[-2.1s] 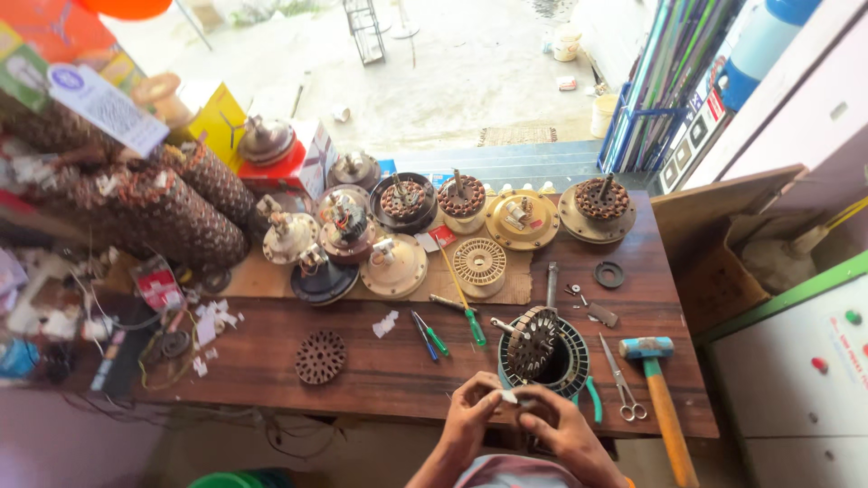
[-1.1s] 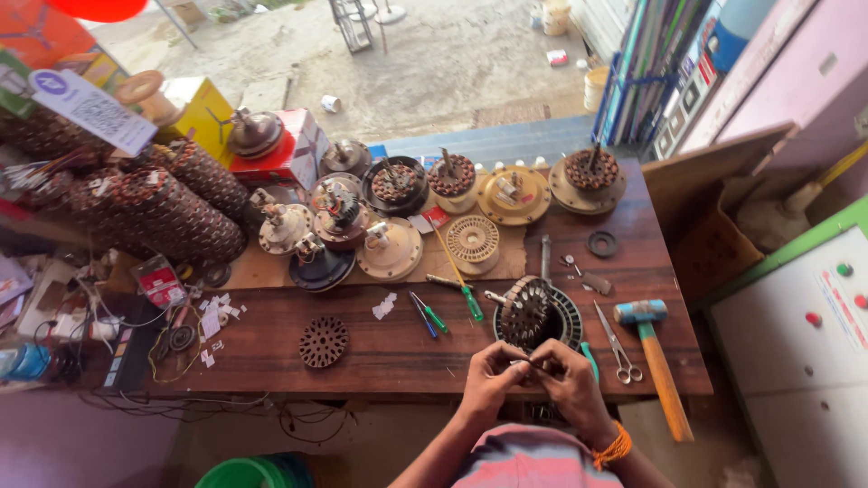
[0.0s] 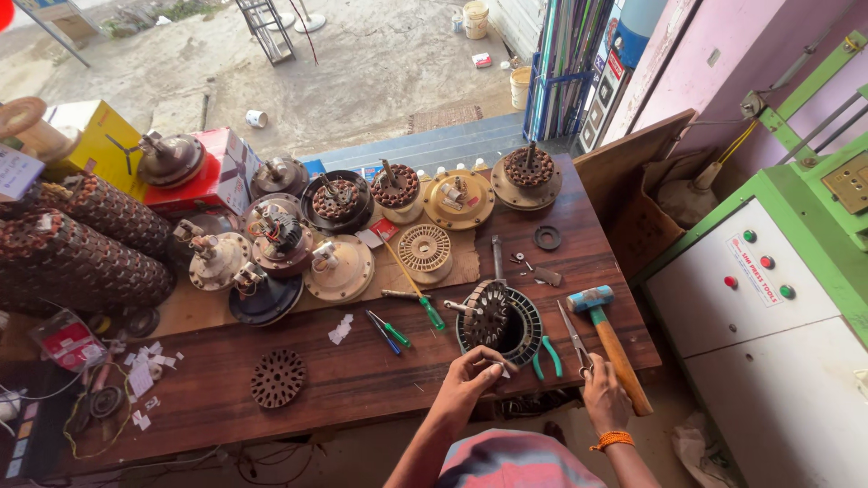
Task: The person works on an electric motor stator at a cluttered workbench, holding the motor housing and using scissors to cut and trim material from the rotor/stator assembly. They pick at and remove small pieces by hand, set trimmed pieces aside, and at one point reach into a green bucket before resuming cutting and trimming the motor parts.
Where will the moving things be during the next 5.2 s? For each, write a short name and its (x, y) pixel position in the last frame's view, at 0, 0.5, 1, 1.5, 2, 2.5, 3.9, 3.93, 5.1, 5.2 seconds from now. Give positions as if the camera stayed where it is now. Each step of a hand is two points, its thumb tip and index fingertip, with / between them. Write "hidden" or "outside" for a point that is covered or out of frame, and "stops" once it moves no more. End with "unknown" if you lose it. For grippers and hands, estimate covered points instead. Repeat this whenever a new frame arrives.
metal scissors: (578, 343) (587, 390) (524, 451) (527, 437) (526, 438) (536, 439) (620, 362) stops
white insulation paper piece: (505, 371) (507, 385) (501, 396) (488, 376) (488, 389) (496, 396) (536, 396) (536, 396) (552, 439) (548, 437)
left hand: (500, 368)/(504, 365) (503, 386)/(498, 371) (498, 394)/(503, 368) (488, 377)/(496, 369) (487, 391)/(495, 383) (488, 397)/(498, 386) (530, 405)/(530, 391) (531, 405)/(530, 391) (553, 451)/(545, 419) (569, 464)/(557, 447)
right hand: (584, 365)/(591, 346) (571, 434)/(561, 412) outside outside outside outside (541, 392)/(544, 380) (542, 393)/(544, 381) (550, 421)/(560, 418) (556, 441)/(565, 432)

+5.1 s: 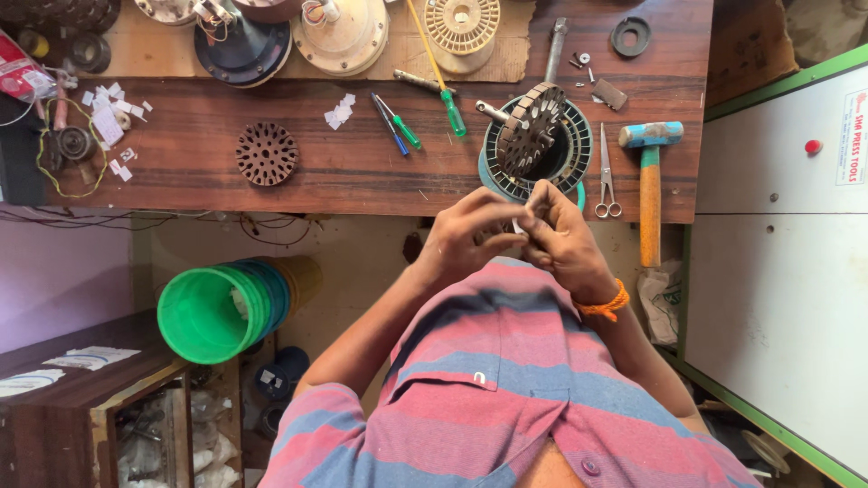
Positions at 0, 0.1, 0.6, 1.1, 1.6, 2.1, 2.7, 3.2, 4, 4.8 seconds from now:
slotted stator with shaft: (529, 129) (529, 129) (529, 129) (529, 124) (537, 138) (557, 141) (569, 160) (543, 142) (647, 74) (718, 24)
white insulation paper piece: (519, 226) (517, 224) (525, 231) (519, 146) (530, 133) hidden hidden hidden hidden hidden
left hand: (517, 235)/(519, 209) (527, 246)/(522, 231) (522, 242)/(510, 240) (515, 162)/(499, 129) (517, 151)/(512, 126) (541, 186)/(542, 151) (559, 201)/(558, 155) (538, 169)/(528, 133) (616, 74)/(616, 54) (517, 162)/(512, 163)
right hand: (523, 213)/(533, 213) (523, 229)/(533, 224) (523, 239)/(536, 231) (526, 148)/(530, 146) (535, 140)/(544, 129) (555, 156)/(577, 138) (576, 171)/(606, 129) (561, 153)/(578, 108) (640, 81)/(655, 55) (658, 187)/(646, 177)

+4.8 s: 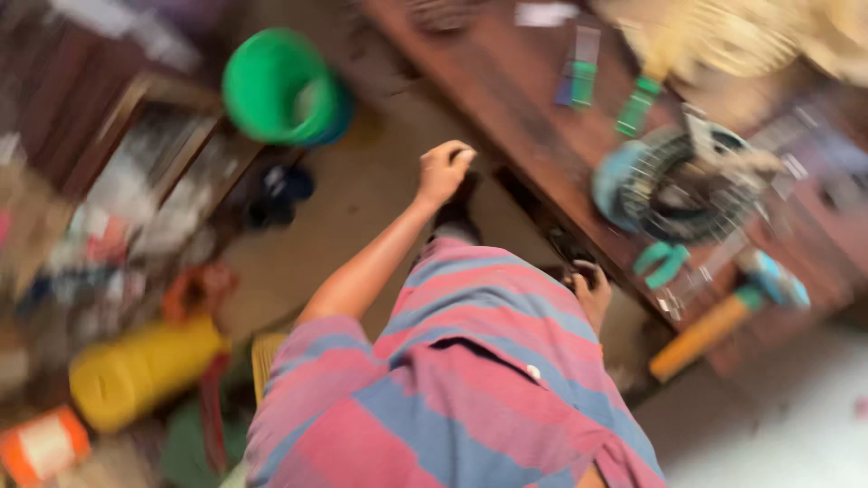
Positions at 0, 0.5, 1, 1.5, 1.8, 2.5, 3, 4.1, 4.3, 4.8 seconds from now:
white insulation paper piece: hidden hidden hidden hidden (228, 86) (248, 60) (410, 239) (534, 298) (529, 283) (532, 296)
left hand: (478, 130)/(477, 129) (304, 110)/(298, 113) (266, 79)/(268, 63) (253, 76)/(246, 50) (221, 54)/(197, 51) (254, 41)/outside (442, 235)/(474, 216) (522, 310)/(547, 291) (519, 289)/(529, 279) (517, 301)/(523, 293)
right hand: (570, 250)/(570, 236) (521, 196)/(517, 193) (427, 235)/(446, 232) (405, 200)/(414, 213) (391, 191)/(391, 205) (345, 130)/(349, 125) (427, 251)/(420, 240) (540, 306)/(547, 313) (534, 291)/(543, 299) (529, 300)/(539, 311)

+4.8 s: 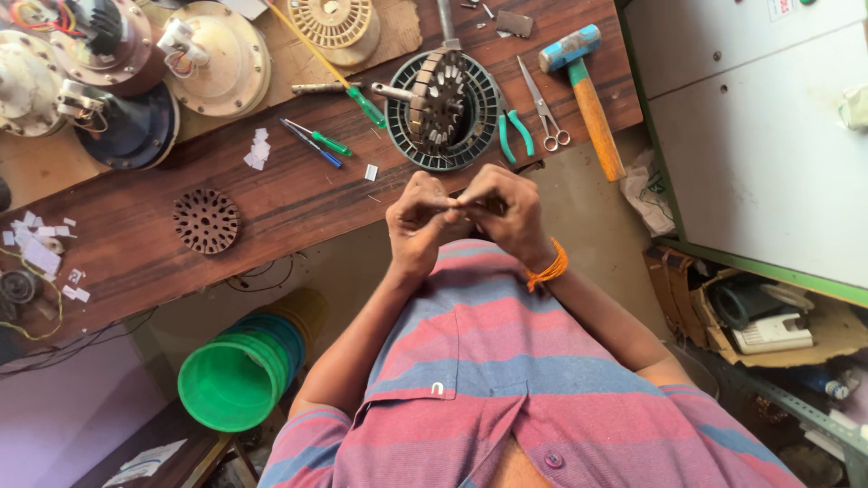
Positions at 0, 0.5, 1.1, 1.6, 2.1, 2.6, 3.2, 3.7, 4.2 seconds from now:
metal scissors: (542, 107) (541, 105) (577, 118) (471, 168) (469, 166) (477, 174) (546, 132) (531, 88) (536, 120)
white insulation paper piece: (457, 202) (445, 175) (452, 138) (444, 130) (431, 124) (437, 143) (434, 125) (477, 162) hidden
left hand: (457, 214)/(453, 207) (442, 178)/(432, 155) (444, 143)/(435, 124) (437, 132)/(446, 116) (430, 126)/(438, 110) (426, 140)/(433, 133) (428, 118)/(436, 109) (474, 166)/(477, 121) (478, 171)/(475, 164)
right hand: (458, 205)/(468, 201) (547, 123)/(557, 119) (549, 174)/(542, 157) (498, 243)/(458, 221) (489, 237)/(460, 210) (512, 243)/(491, 228) (536, 205)/(525, 191) (487, 157)/(485, 130) (481, 173)/(488, 152)

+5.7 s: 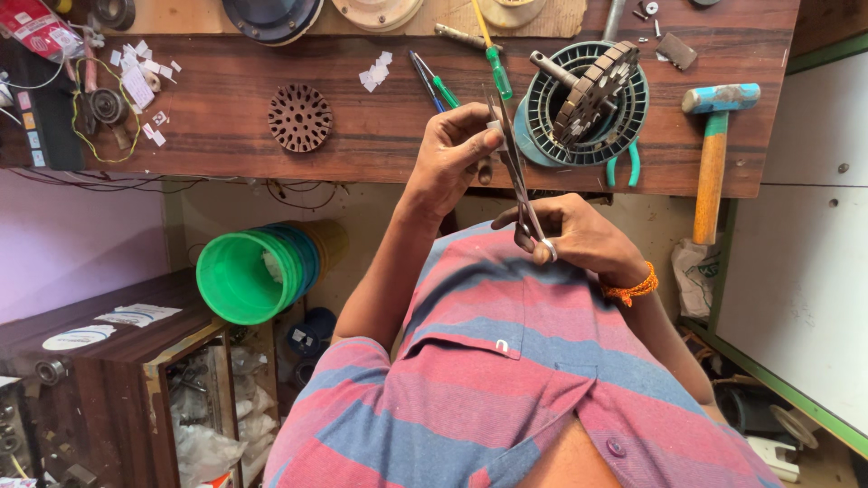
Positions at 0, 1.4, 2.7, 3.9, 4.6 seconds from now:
metal scissors: (518, 187) (646, 136) (662, 125) stops
white insulation paper piece: (495, 131) (498, 129) (526, 187) (535, 179) (544, 174)
left hand: (496, 132)/(505, 121) (481, 117)/(488, 115) (520, 192)/(518, 186) (542, 183)/(528, 176) (543, 178)/(534, 175)
right hand: (521, 264)/(499, 230) (623, 182)/(609, 184) (527, 196)/(534, 191) (540, 177)/(544, 177) (551, 179)/(555, 177)

